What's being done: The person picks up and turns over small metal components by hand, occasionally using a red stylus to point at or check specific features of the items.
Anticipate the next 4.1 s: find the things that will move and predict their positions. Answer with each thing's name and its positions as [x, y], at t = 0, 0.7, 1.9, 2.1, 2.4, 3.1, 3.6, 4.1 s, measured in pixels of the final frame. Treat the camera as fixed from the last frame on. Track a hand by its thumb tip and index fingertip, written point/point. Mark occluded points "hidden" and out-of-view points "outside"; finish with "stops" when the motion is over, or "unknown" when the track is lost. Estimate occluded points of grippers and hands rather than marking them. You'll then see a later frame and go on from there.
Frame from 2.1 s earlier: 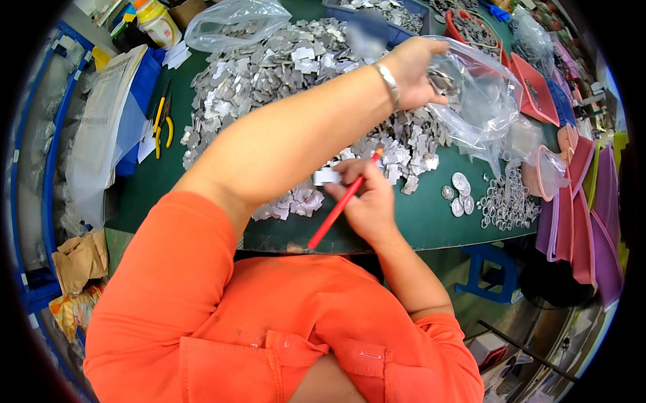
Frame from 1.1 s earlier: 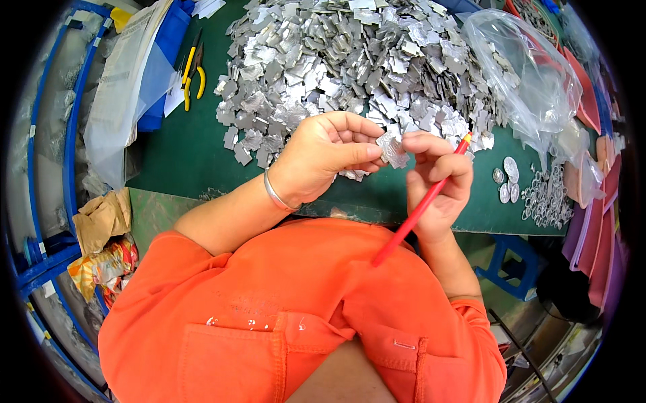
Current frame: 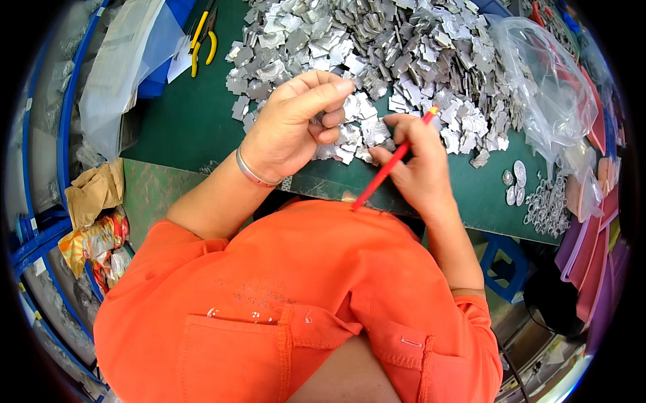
red pencil stylus: [394, 160] [424, 183] [427, 190] [421, 196] [386, 146] [427, 182] [429, 187] [428, 203]
small silver metal plate: [376, 134] [389, 141] [398, 137] [374, 136] hidden hidden hidden hidden
small silver metal plate: hidden hidden hidden hidden [374, 125] [392, 134] [405, 147] [382, 144]
handful of silver metal plates: hidden [346, 125] [344, 126] [348, 139] [322, 130] [340, 127] [346, 132] [352, 150]
left hand: [338, 79]/[347, 89] [376, 125]/[379, 127] [378, 129]/[384, 124] [358, 103]/[383, 110] [338, 91]/[350, 92] [374, 133]/[378, 134] [384, 146]/[388, 136] [372, 117]/[386, 126]
right hand: [386, 146]/[404, 140] [399, 148]/[426, 147] [405, 155]/[429, 172] [393, 160]/[421, 174] [379, 136]/[391, 124] [409, 146]/[435, 151] [415, 151]/[439, 166] [405, 163]/[429, 175]

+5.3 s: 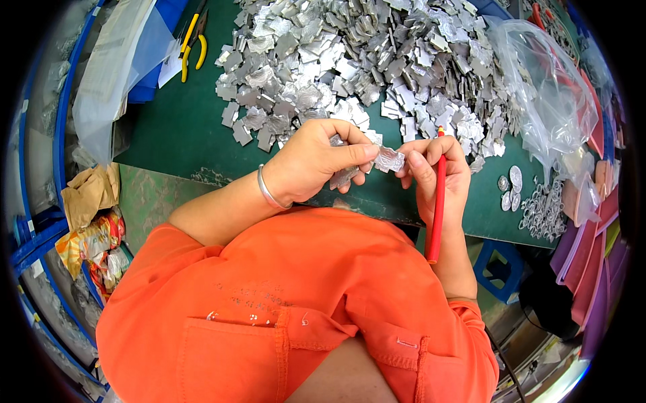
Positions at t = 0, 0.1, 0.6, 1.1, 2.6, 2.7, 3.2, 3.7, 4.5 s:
red pencil stylus: [438, 196] [429, 197] [425, 194] [425, 191] [387, 161] [390, 161] [424, 190] [420, 197] [426, 183]
small silver metal plate: [389, 159] [386, 158] [393, 147] [388, 149] hidden hidden hidden hidden hidden
small silver metal plate: hidden hidden hidden hidden [366, 140] [370, 141] [394, 156] [391, 151] [384, 140]
handful of silver metal plates: [342, 175] [342, 176] [336, 139] [339, 142] [313, 147] [312, 123] [345, 145] [338, 158] [328, 134]
left hand: [373, 148]/[371, 154] [371, 147]/[371, 153] [372, 148]/[370, 138] [375, 156]/[377, 138] [335, 115]/[341, 109] [345, 123]/[350, 117] [378, 157]/[377, 148] [369, 132]/[364, 150] [364, 144]/[363, 134]
right hand: [410, 155]/[430, 161] [406, 159]/[429, 165] [405, 162]/[433, 168] [403, 154]/[424, 159] [378, 151]/[390, 142] [382, 155]/[395, 144] [411, 149]/[433, 164] [402, 161]/[427, 174] [403, 143]/[426, 152]

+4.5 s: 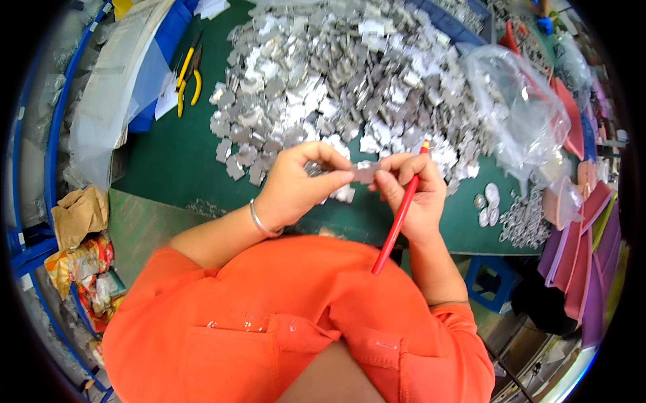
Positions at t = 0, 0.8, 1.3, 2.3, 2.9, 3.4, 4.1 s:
red pencil stylus: [403, 209] [375, 207] [376, 206] [377, 215] [345, 198] [383, 197] [394, 176]
small silver metal plate: hidden hidden hidden hidden [321, 190] [329, 177] [357, 124]
handful of silver metal plates: [315, 169] [277, 185] [284, 158] [297, 168] [249, 170] [283, 160] [320, 164]
left hand: [347, 177]/[346, 168] [298, 148]/[300, 144] [313, 160]/[316, 151] [327, 167]/[329, 173] [266, 126]/[266, 136] [311, 159]/[316, 156] [342, 128]/[345, 145]
right hand: [381, 175]/[402, 181] [359, 198]/[369, 186] [355, 198]/[373, 186] [358, 190]/[381, 193] [333, 190]/[336, 175] [346, 183]/[378, 176] [367, 139]/[397, 138]

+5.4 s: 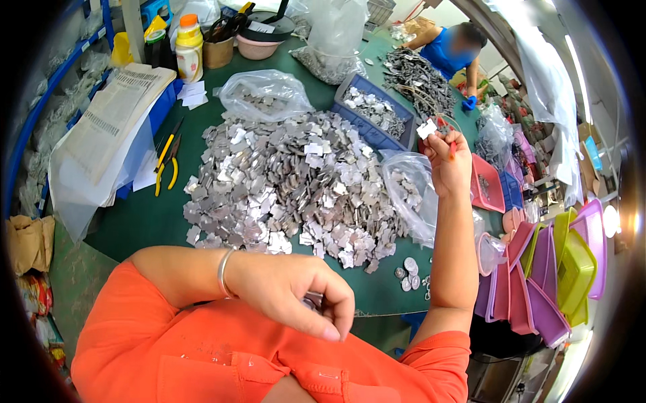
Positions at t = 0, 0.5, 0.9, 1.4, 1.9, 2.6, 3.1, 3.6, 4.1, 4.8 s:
red pencil stylus: [451, 147] [447, 113] [447, 148] [420, 255] [375, 254] [286, 255] [303, 273] [312, 284] [310, 282] [349, 230]
small silver metal plate: hidden hidden hidden hidden hidden [278, 247] [286, 251] [287, 255] [288, 255] hidden
handful of silver metal plates: [313, 301] hidden hidden hidden hidden hidden [252, 248] [253, 252] [252, 250] [211, 249]
left hand: [331, 339]/[338, 340] outside outside [444, 395]/[449, 385] [419, 319]/[417, 309] [247, 239]/[248, 244] [277, 248]/[276, 254] [277, 253]/[276, 258] [274, 247]/[282, 255] [222, 221]/[229, 221]
right hand: [432, 136]/[446, 137] [436, 117]/[438, 116] [443, 137]/[438, 134] [408, 226]/[402, 227] [346, 230]/[348, 235] [284, 249]/[291, 242] [295, 256]/[306, 259] [296, 263]/[317, 265] [295, 262]/[312, 269] [331, 198]/[344, 201]

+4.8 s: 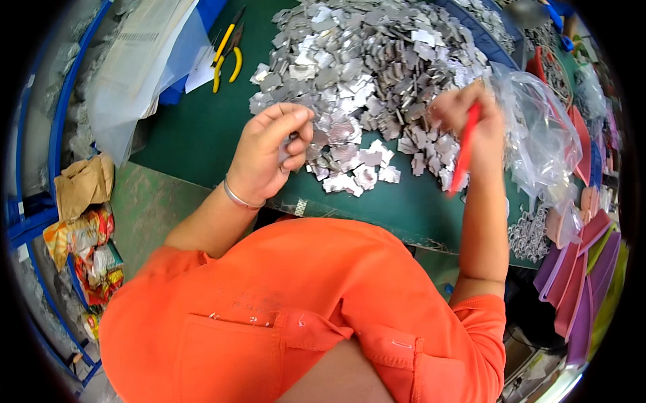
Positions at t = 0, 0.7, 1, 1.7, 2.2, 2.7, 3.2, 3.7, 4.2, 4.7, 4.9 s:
red pencil stylus: [465, 147] [387, 160] [390, 160] [395, 186] [490, 101] [405, 166] [397, 166] [423, 184] [506, 80] [360, 150] [405, 161]
small silver metal plate: hidden [362, 138] [366, 140] [365, 143] [462, 58] hidden hidden hidden hidden hidden hidden
small silver metal plate: hidden hidden hidden hidden hidden [384, 148] [373, 139] [371, 150] hidden hidden hidden
handful of silver metal plates: [285, 150] [310, 138] [311, 136] [326, 136] [325, 139] [324, 142] [323, 145] [323, 143] hidden hidden hidden
left hand: [302, 113]/[311, 114] [338, 139]/[341, 129] [340, 138]/[343, 127] [357, 136]/[355, 137] [351, 133]/[356, 125] [314, 122]/[318, 119] [352, 146]/[351, 127] [353, 145]/[352, 147] [319, 127]/[322, 131] [294, 112]/[298, 115] [286, 104]/[291, 106]
right hand: [449, 101]/[463, 108] [380, 136]/[396, 145] [379, 138]/[398, 145] [372, 161]/[400, 157] [469, 76]/[483, 85] [399, 143]/[413, 145] [385, 140]/[403, 147] [391, 145]/[411, 151] [489, 61]/[495, 72] [360, 135]/[366, 133] [401, 132]/[410, 137]

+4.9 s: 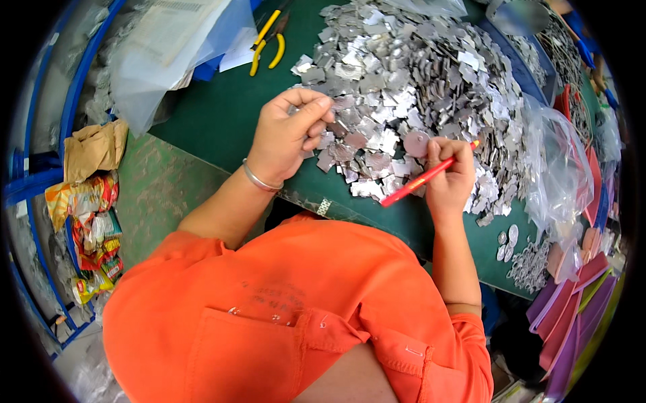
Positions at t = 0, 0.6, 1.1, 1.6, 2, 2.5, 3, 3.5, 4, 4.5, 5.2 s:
red pencil stylus: [429, 175] [503, 255] [410, 211] [555, 172] [405, 204] [447, 182] [480, 129] [447, 197] [433, 182] [424, 210] [438, 218]
round silver metal disc: [416, 143] [509, 243] stops
small silver metal plate: hidden hidden hidden hidden hidden hidden hidden hidden [423, 168] [414, 185] [419, 179]
left hand: [322, 102]/[326, 104] [361, 126]/[366, 132] [422, 125]/[455, 174] [390, 161]/[395, 148] [329, 187]/[329, 120] [409, 145]/[424, 126] [402, 160]/[405, 153] [426, 162]/[427, 140] [402, 145]/[404, 125] [414, 169]/[417, 166] [411, 161]/[419, 159]
right hand: [430, 145]/[437, 152] [516, 250]/[517, 258] [403, 185]/[418, 174] [569, 157]/[574, 160] [385, 203]/[397, 178] [434, 160]/[448, 156] [479, 109]/[492, 122] [449, 158]/[460, 167] [438, 163]/[450, 166] [418, 189]/[434, 200] [435, 184]/[449, 192]

